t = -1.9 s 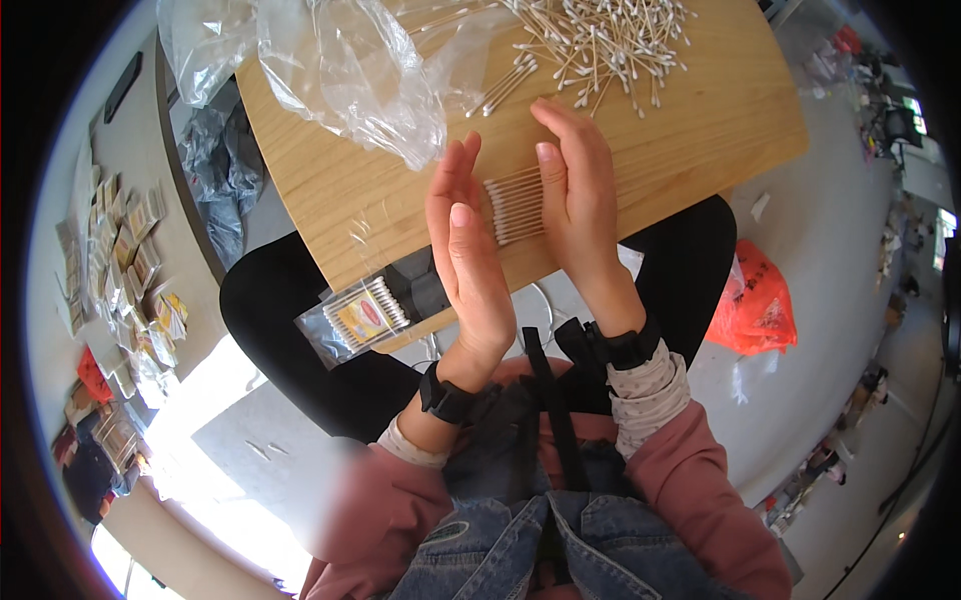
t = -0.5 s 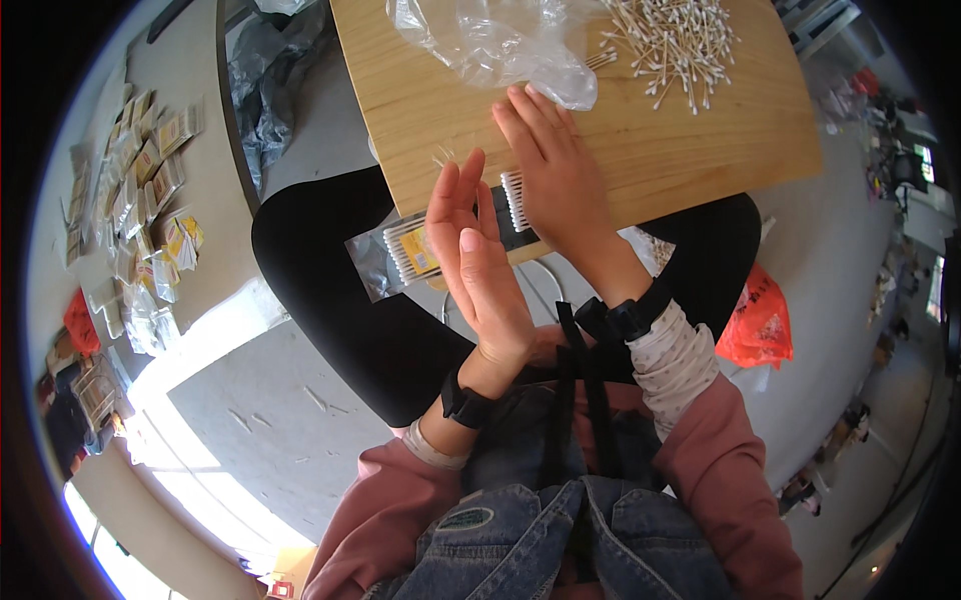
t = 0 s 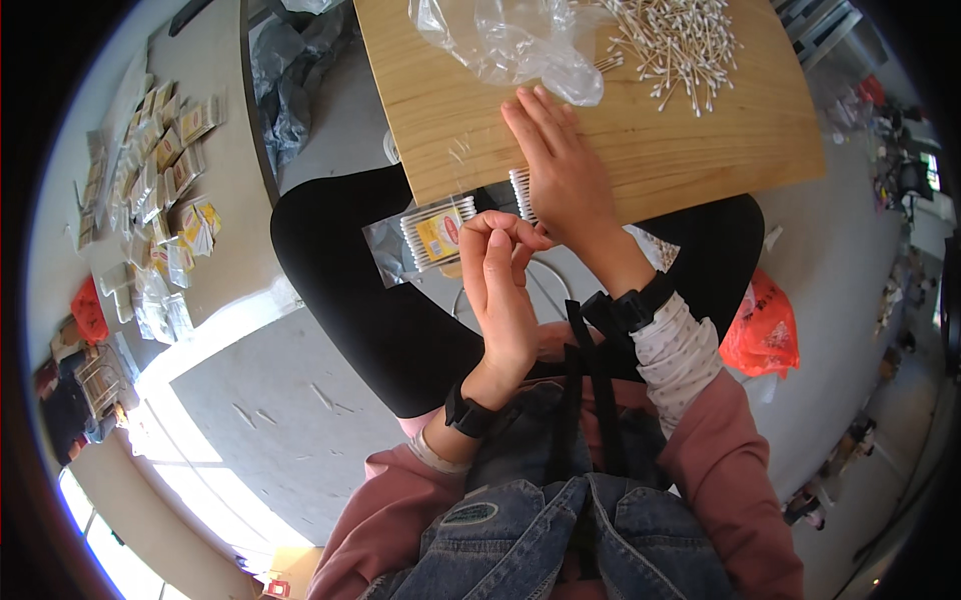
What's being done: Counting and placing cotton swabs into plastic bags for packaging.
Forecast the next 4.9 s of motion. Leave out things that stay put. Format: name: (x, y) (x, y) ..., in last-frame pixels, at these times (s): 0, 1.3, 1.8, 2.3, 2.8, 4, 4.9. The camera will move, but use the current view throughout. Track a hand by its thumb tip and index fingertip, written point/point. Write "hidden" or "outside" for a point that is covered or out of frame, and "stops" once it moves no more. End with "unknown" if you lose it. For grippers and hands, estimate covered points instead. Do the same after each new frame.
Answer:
bunch of cotton swabs: (524, 193) (487, 219) (480, 221) (473, 222) hidden hidden hidden
small clear swab packet with yellow label: (425, 238) (450, 231) (453, 229) (455, 230) hidden (456, 224) (456, 224)
bunch of cotton swabs: hidden hidden hidden hidden hidden (591, 71) (640, 114)
left hand: (489, 232)/(509, 218) (409, 177)/(423, 205) (411, 177)/(419, 214) (412, 179)/(420, 217) (415, 177)/(423, 213) (427, 207)/(419, 191) (627, 98)/(630, 87)
right hand: (532, 154)/(512, 106) (491, 172)/(471, 123) unknown

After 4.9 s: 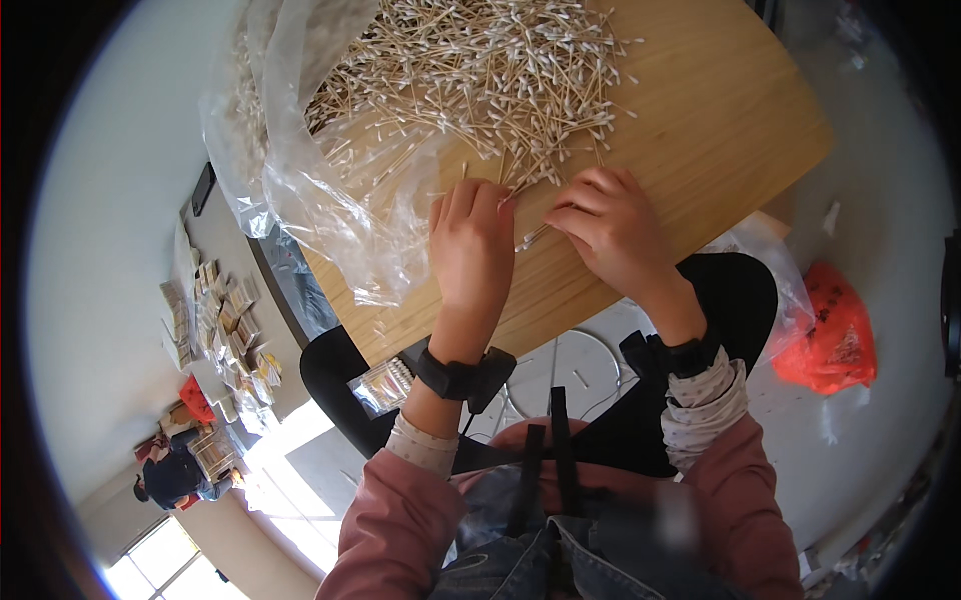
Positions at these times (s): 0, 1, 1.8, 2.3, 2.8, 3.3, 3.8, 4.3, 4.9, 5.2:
bunch of cotton swabs: (529, 219) (486, 253) (506, 237) (481, 259) (509, 258) (497, 257) (486, 257) (498, 252) (489, 259) (496, 261)
left hand: (511, 206)/(505, 197) (443, 268)/(445, 252) (484, 259)/(479, 249) (459, 279)/(454, 271) (519, 287)/(482, 241) unknown
right hand: (565, 227)/(557, 219) (516, 251)/(479, 206) (540, 225)/(526, 213) (561, 178)/(557, 173) (548, 202)/(520, 187) (567, 205)/(547, 189) (535, 287)/(536, 272) (535, 275)/(540, 274) (546, 277)/(552, 276) (549, 235)/(547, 231)

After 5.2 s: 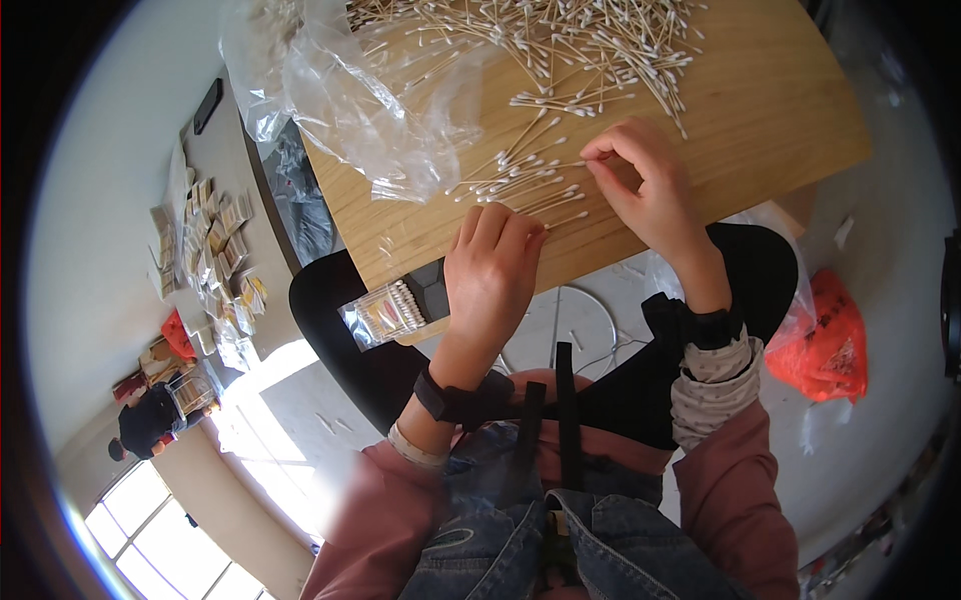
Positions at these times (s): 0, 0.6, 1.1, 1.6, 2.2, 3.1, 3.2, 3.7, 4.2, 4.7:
left hand: (538, 235)/(532, 232) (543, 240)/(536, 234) (535, 226)/(528, 219) (503, 247)/(499, 245) (530, 249)/(531, 239) (460, 189)/(455, 180) (461, 187)/(456, 180) (469, 184)/(461, 179) (491, 165)/(488, 155) (452, 199)/(441, 163)
right hand: (591, 167)/(591, 160) (598, 154)/(587, 138) (584, 163)/(576, 152) (583, 162)/(573, 156) (613, 193)/(616, 194) (578, 179)/(579, 170) (583, 176)/(581, 165) (545, 147)/(526, 136) (553, 145)/(539, 124) (565, 138)/(545, 108)

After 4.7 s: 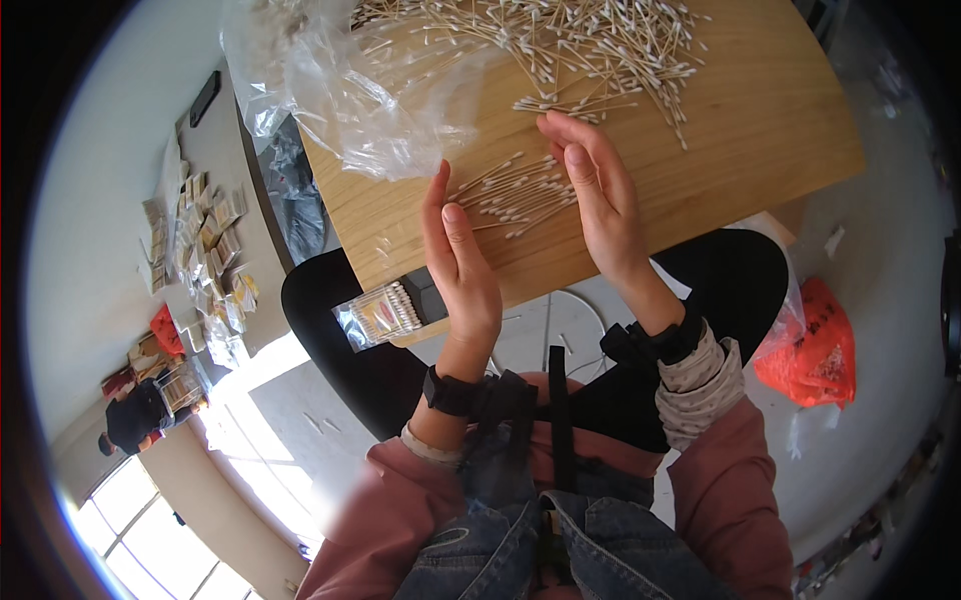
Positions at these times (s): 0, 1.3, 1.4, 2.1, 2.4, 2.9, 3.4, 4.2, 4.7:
left hand: (454, 202)/(443, 165) (506, 243)/(494, 232) (507, 243)/(493, 232) (462, 216)/(454, 178) (486, 221)/(465, 176) (578, 263)/(535, 190) (604, 254)/(531, 172) (573, 214)/(494, 141) (524, 186)/(477, 138)
right hand: (570, 145)/(550, 114) (568, 141)/(551, 108) (565, 143)/(550, 109) (563, 168)/(553, 126) (570, 171)/(552, 128) (646, 136)/(615, 107) (646, 136)/(610, 103) (604, 128)/(567, 104) (598, 138)/(570, 111)

